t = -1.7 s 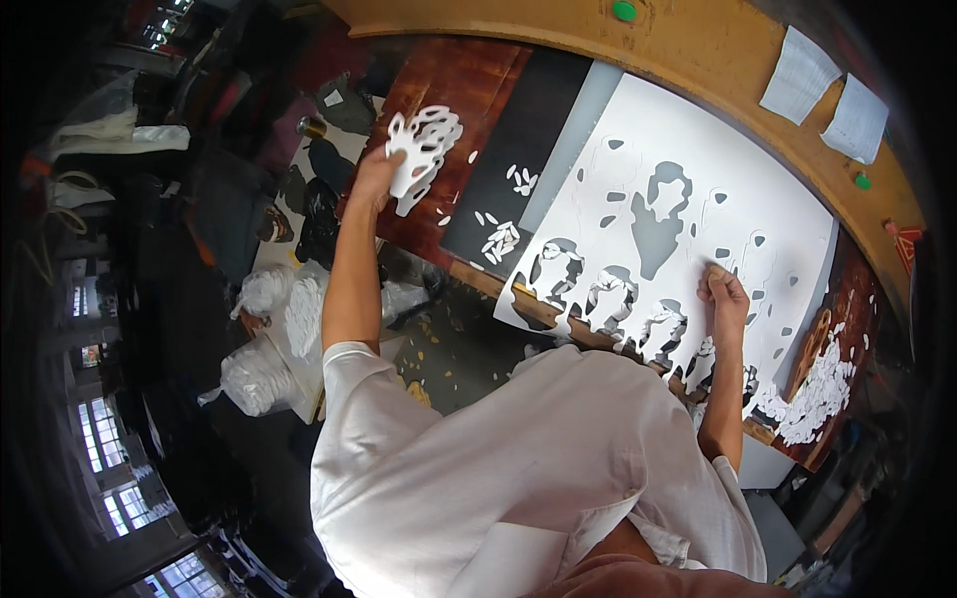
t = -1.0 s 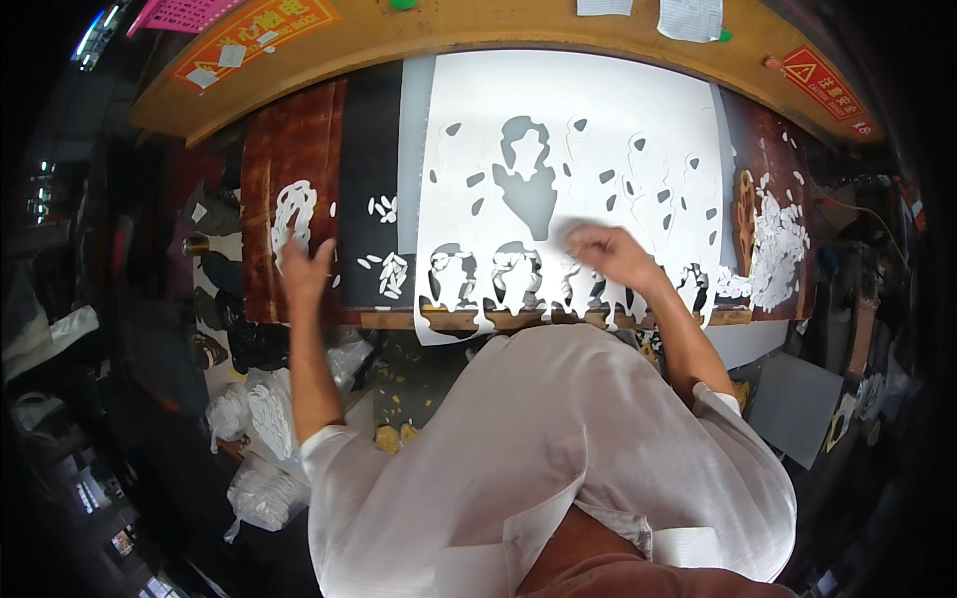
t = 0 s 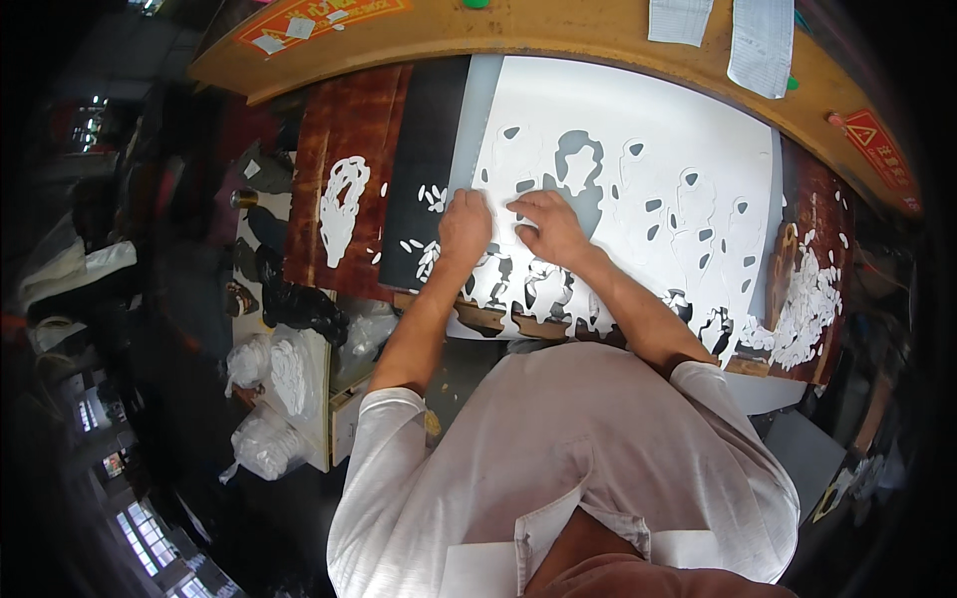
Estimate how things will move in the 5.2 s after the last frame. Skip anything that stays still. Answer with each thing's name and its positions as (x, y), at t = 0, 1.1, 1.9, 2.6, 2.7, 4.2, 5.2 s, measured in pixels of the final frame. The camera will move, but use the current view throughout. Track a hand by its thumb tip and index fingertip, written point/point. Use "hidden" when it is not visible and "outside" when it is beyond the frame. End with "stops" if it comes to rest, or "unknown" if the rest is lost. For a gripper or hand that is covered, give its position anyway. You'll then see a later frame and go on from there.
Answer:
left hand: (482, 206)/(478, 204) (496, 156)/(500, 137) (509, 164)/(517, 141) (581, 183)/(602, 159) (584, 182)/(604, 159) (618, 216)/(604, 221) (630, 206)/(633, 193)
right hand: (523, 226)/(510, 205) (507, 165)/(512, 159) (597, 206)/(589, 195) (620, 243)/(622, 245) (626, 262)/(627, 263) (637, 264)/(638, 257) (678, 208)/(672, 191)

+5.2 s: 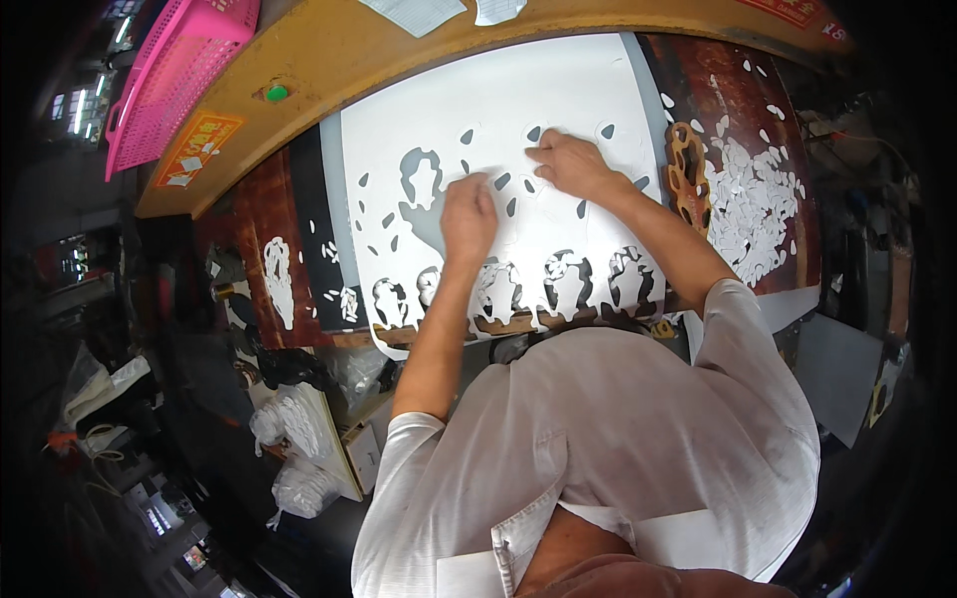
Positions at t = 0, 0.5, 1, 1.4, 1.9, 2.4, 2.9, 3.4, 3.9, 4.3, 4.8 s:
left hand: (480, 192)/(481, 178) (510, 183)/(523, 156) (530, 225)/(537, 225) (538, 212)/(547, 213) (545, 203)/(540, 200) (539, 202)/(538, 200) (579, 193)/(577, 179) (594, 211)/(598, 190) (594, 223)/(591, 215) (610, 206)/(615, 209) (617, 210)/(607, 205)
right hand: (542, 167)/(531, 153) (583, 263)/(580, 263) (574, 214)/(560, 202) (573, 215)/(559, 201) (564, 210)/(548, 197) (571, 245)/(572, 244) (617, 165)/(609, 149) (635, 224)/(635, 225) (646, 234)/(635, 219) (653, 224)/(647, 217) (640, 212)/(631, 199)

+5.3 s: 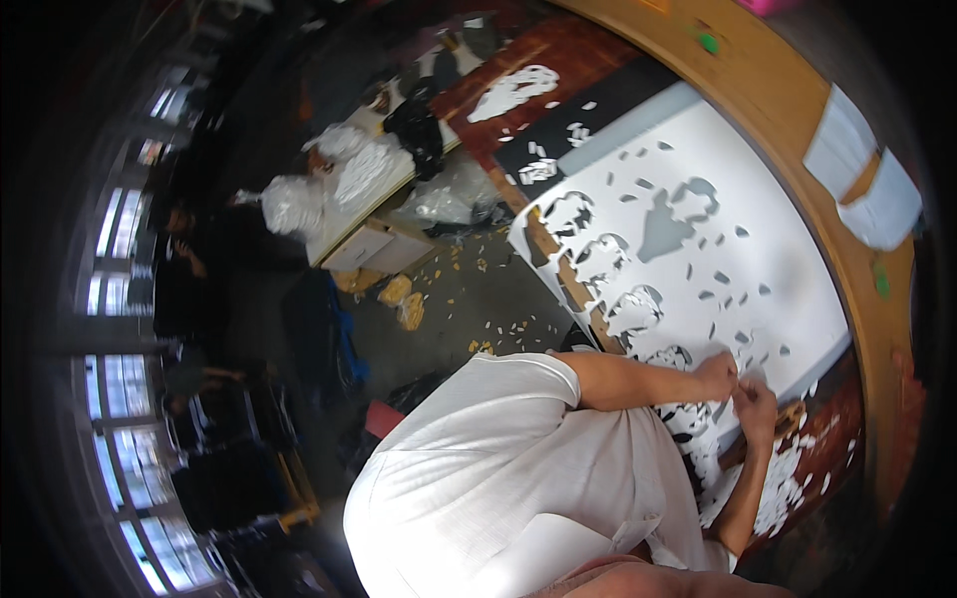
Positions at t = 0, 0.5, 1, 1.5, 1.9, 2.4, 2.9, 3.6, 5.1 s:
bunch of white lattice cut-outs: hidden hidden hidden (746, 374) (744, 379) (762, 369) (891, 323) (754, 316) (799, 218)
left hand: (731, 378)/(730, 374) (746, 383)/(735, 384) (720, 385)/(719, 375) (730, 377)/(723, 372) (734, 374)/(729, 368) (714, 394)/(716, 388) (685, 421)/(698, 414) (693, 358)/(693, 364) (667, 305)/(666, 315)
right hand: (736, 390)/(739, 391) (739, 386)/(741, 391) (725, 401)/(727, 397) (728, 394)/(728, 392) (662, 431)/(665, 426) (758, 396)/(768, 382) (913, 340)/(908, 343) (740, 335)/(744, 321) (817, 223)/(819, 213)

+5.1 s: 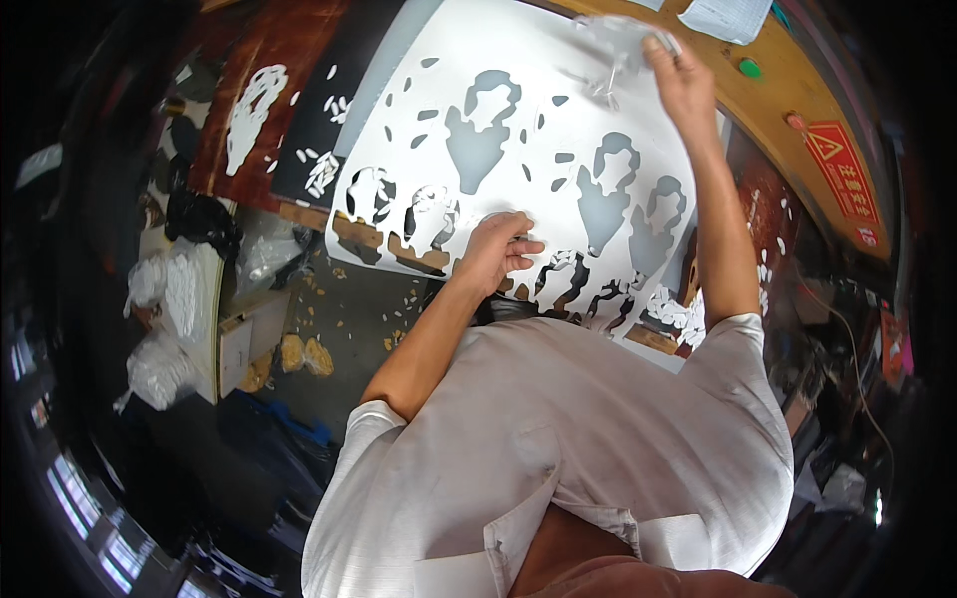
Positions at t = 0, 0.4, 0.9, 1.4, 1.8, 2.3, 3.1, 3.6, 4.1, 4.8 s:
stack of white lattice cut-outs: (254, 117) (254, 117) (254, 117) (254, 117) (254, 117) (254, 117) (254, 117) (254, 117) (254, 117) (276, 112)
bunch of white lattice cut-outs: (616, 52) (571, 159) (695, 39) outside (483, 6) (419, 104) outside (367, 59) (250, 10) (282, 102)
left hand: (525, 216)/(530, 223) (511, 200)/(519, 216) (528, 209)/(537, 214) (521, 223)/(536, 231) (382, 175)/(396, 183) (386, 173)/(403, 183) (392, 184)/(411, 186) (337, 75)/(345, 68) (279, 117)/(295, 114) (277, 139)/(260, 146)
right hand: (641, 50)/(637, 37) (546, 223)/(538, 177) (734, 39)/(728, 44) outside outside (433, 177)/(403, 154) outside (396, 12)/(399, 9) (248, 12)/outside (289, 85)/(297, 59)

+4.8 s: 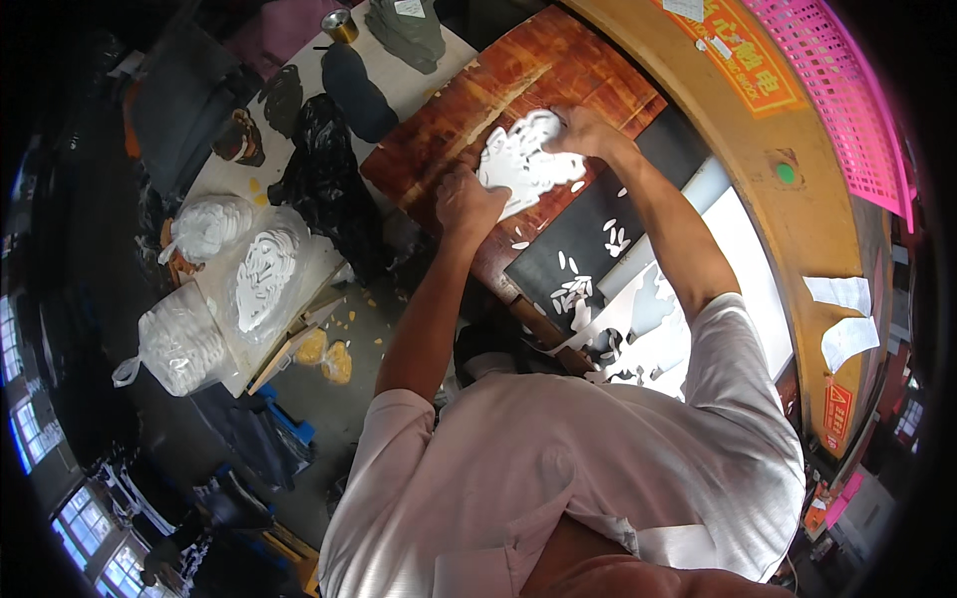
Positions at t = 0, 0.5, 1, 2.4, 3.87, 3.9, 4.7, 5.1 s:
large white sheet with cut-out holes: (703, 306) (703, 306) (703, 306) (703, 306) (685, 334) (685, 334) (683, 327) (680, 322)
stack of white lattice cut-outs: (523, 164) (543, 191) (541, 192) (374, 247) (474, 155) stops
bunch of white lattice cut-outs: (531, 155) (545, 186) (542, 188) (381, 245) (474, 155) stops
left hand: (503, 192)/(468, 177) (512, 226)/(490, 194) (526, 214)/(509, 181) (342, 270)/(341, 248) (587, 319)/(574, 316) (580, 324)/(567, 321) (562, 320)/(546, 304) (571, 300)/(558, 282)
right hand: (548, 144)/(556, 111) (579, 185)/(567, 144) (565, 198)/(560, 166) (391, 233)/(389, 194) (675, 447)/(678, 446) (678, 448)/(681, 447) (716, 399)/(714, 393) (705, 405)/(702, 398)

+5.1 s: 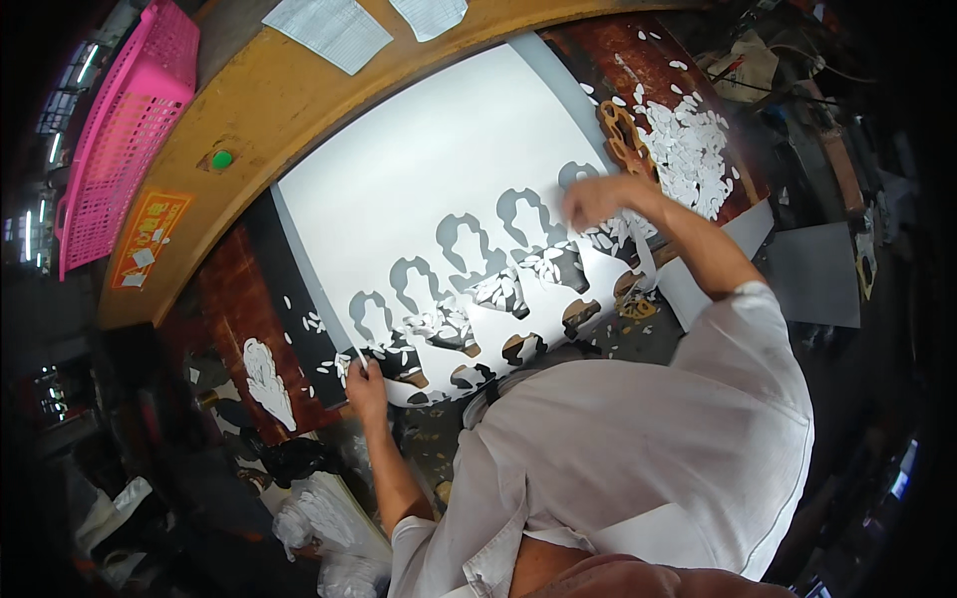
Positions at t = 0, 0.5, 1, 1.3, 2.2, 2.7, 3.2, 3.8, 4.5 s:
brown wooden cutting die: (625, 144) (625, 140) (623, 153) (446, 213) (365, 244) (372, 250) stops
left hand: (372, 360)/(363, 359) (448, 249)/(417, 221) (500, 268)/(475, 235) (433, 286)/(402, 261) (390, 304)/(356, 286) (387, 364)/(367, 352) (380, 353)/(378, 360) (381, 350)/(376, 361) (427, 403)/(410, 401)
right hand: (576, 197)/(572, 194) (618, 165)/(632, 140) (619, 131)/(611, 129) (456, 216)/(457, 200) (373, 284)/(380, 252) (458, 266)/(466, 253) (624, 179)/(640, 156) (503, 306)/(511, 303) (478, 368)/(473, 339)

